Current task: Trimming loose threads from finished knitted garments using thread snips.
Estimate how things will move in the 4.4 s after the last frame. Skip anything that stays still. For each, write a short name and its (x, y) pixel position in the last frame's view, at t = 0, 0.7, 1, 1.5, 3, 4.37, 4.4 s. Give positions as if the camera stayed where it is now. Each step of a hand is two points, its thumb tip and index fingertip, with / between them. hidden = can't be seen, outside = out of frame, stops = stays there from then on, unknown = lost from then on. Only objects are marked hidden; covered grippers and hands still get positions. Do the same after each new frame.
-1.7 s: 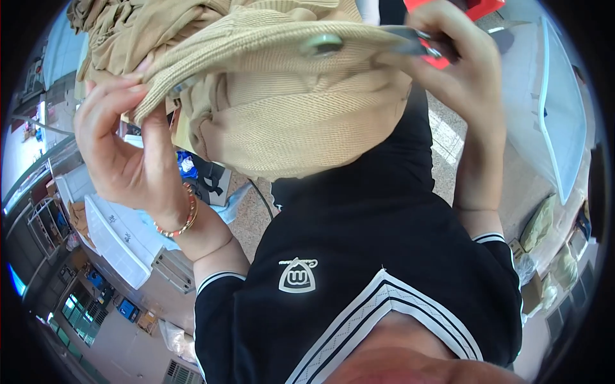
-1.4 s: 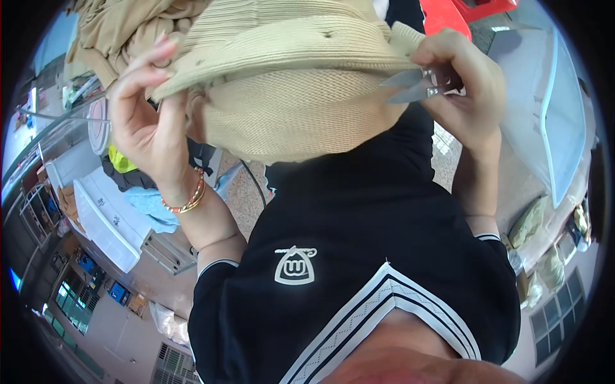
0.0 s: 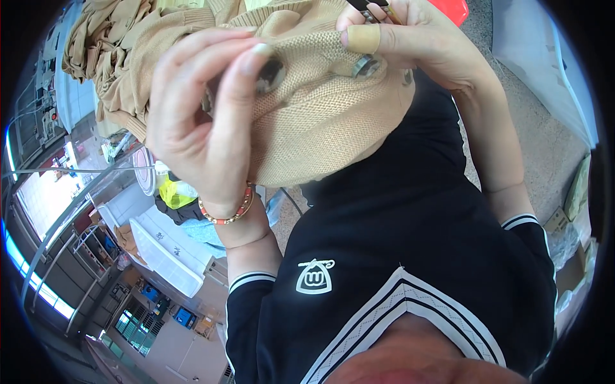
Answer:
metal thread snips: (377, 10) (426, 49) (445, 125) (409, 144) (414, 123) (293, 136) (291, 134)
beige knitted cardigan: (312, 101) (288, 113) (286, 119) (283, 129) (294, 116) (265, 136) (264, 137)
left hand: (262, 50)/(256, 37) (218, 125)/(193, 102) (216, 127)/(181, 134) (209, 144)/(193, 151) (171, 137)/(164, 140) (242, 144)/(270, 137) (240, 145)/(269, 137)
right hand: (357, 57)/(349, 62) (394, 75)/(388, 46) (427, 87)/(412, 62) (405, 114)/(380, 94) (408, 99)/(389, 73) (317, 157)/(272, 119) (314, 157)/(272, 117)

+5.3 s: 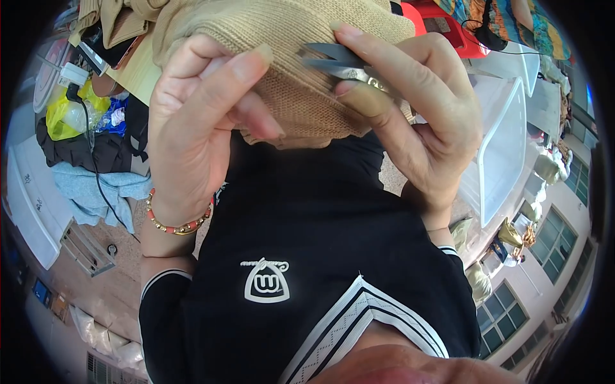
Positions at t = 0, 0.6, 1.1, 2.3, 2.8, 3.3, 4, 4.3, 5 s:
metal thread snips: (346, 65) (338, 64) (364, 54) (354, 82) (357, 84) (358, 82) (398, 119) (409, 131) (382, 121)
beige knitted cardigan: (288, 62) (296, 66) (305, 67) (317, 73) (328, 74) (330, 77) (365, 88) (355, 87) (342, 64)
left hand: (237, 52)/(245, 47) (243, 54)/(240, 53) (210, 38)/(210, 30) (282, 69)/(282, 66) unknown
right hand: (342, 102)/(347, 37) (340, 93)/(336, 34) (365, 80)/(372, 25) (357, 110)/(370, 61) (370, 91)/(382, 65) (375, 88)/(389, 71) (431, 100)/(444, 60) (391, 154)/(406, 122) (376, 131)/(394, 95)

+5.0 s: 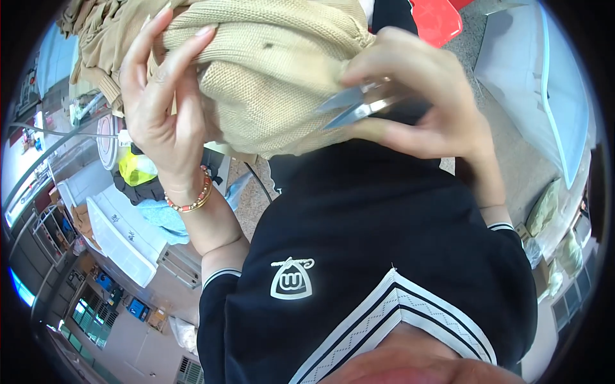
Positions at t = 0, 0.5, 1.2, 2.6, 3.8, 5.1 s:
metal thread snips: (360, 103) (324, 44) (312, 47) (401, 41) (448, 63) (446, 51)
beige knitted cardigan: (279, 77) (271, 77) (272, 78) (286, 53) hidden hidden
left hand: (188, 58)/(206, 25) (261, 106)/(275, 68) (265, 102)/(275, 66) (276, 137)/(189, 31) unknown
right hand: (366, 113)/(351, 74) (345, 71)/(329, 16) (335, 62)/(318, 21) (413, 60)/(406, 37) (442, 66)/(443, 55) (431, 44)/(430, 67)

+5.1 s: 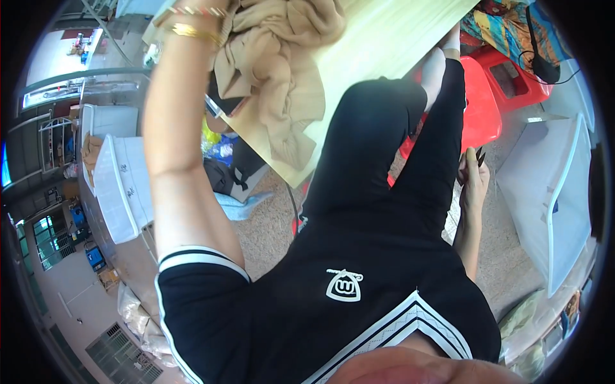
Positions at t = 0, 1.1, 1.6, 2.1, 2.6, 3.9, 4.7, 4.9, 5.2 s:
metal thread snips: (480, 157) (480, 174) (489, 142) (518, 126) (468, 135) (450, 137) (579, 219) (520, 134) (469, 128)
beige knitted cardigan: (279, 38) (277, 0) (312, 9) (424, 66) (417, 59) (376, 72) (427, 128) (398, 113) (385, 123)
right hand: (470, 149)/(463, 166) (473, 164)/(464, 181) (482, 134)/(471, 147) (507, 115)/(490, 93) (460, 131)/(450, 118) (419, 138)/(429, 132) (574, 201)/(565, 184) (507, 131)/(507, 124) (440, 123)/(439, 107)

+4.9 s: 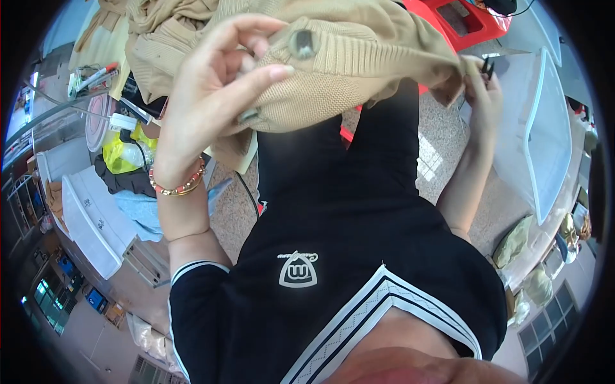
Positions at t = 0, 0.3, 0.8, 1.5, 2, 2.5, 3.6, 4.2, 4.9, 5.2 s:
metal thread snips: (487, 68) (427, 66) (370, 58) (358, 32) (369, 37) (380, 41) (361, 48) (361, 48) (353, 44) (351, 46)
beige knitted cardigan: (332, 62) (310, 78) (310, 80) (314, 76) (317, 74) stops
left hand: (289, 75)/(284, 30) (262, 59)/(268, 32) (293, 72)/(285, 45) (285, 32)/(282, 29) (289, 36)/(285, 30) (295, 31)/(300, 23) (295, 34)/(297, 28) (297, 34)/(301, 30) (302, 33)/(305, 27) (301, 34)/(298, 21)
right hand: (472, 66)/(470, 59) (391, 65)/(385, 47) (327, 67)/(316, 25) (325, 33)/(313, 23) (330, 36)/(317, 22) (340, 40)/(330, 28) (354, 60)/(353, 30) (363, 63)/(352, 30) (360, 57)/(362, 28) (360, 58)/(359, 30)

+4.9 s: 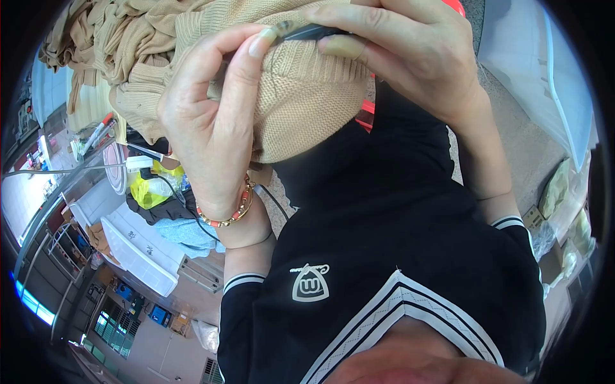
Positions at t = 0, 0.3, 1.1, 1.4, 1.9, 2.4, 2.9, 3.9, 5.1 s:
metal thread snips: (319, 33) (318, 36) (317, 35) (316, 36) (316, 34) (309, 34) (297, 33) (420, 20) (332, 41)
left hand: (257, 40)/(258, 30) (254, 42)/(245, 28) (265, 59)/(258, 53) (264, 59)/(259, 50) (261, 57)/(252, 47) (257, 59)/(249, 50) (253, 67)/(244, 59) (232, 98)/(224, 75) (280, 84)/(260, 72)
right hand: (334, 46)/(322, 9) (335, 47)/(319, 12) (336, 53)/(312, 12) (325, 45)/(306, 9) (323, 41)/(303, 8) (328, 53)/(295, 10) (316, 50)/(293, 19) (396, 25)/(395, 1) (307, 61)/(274, 42)

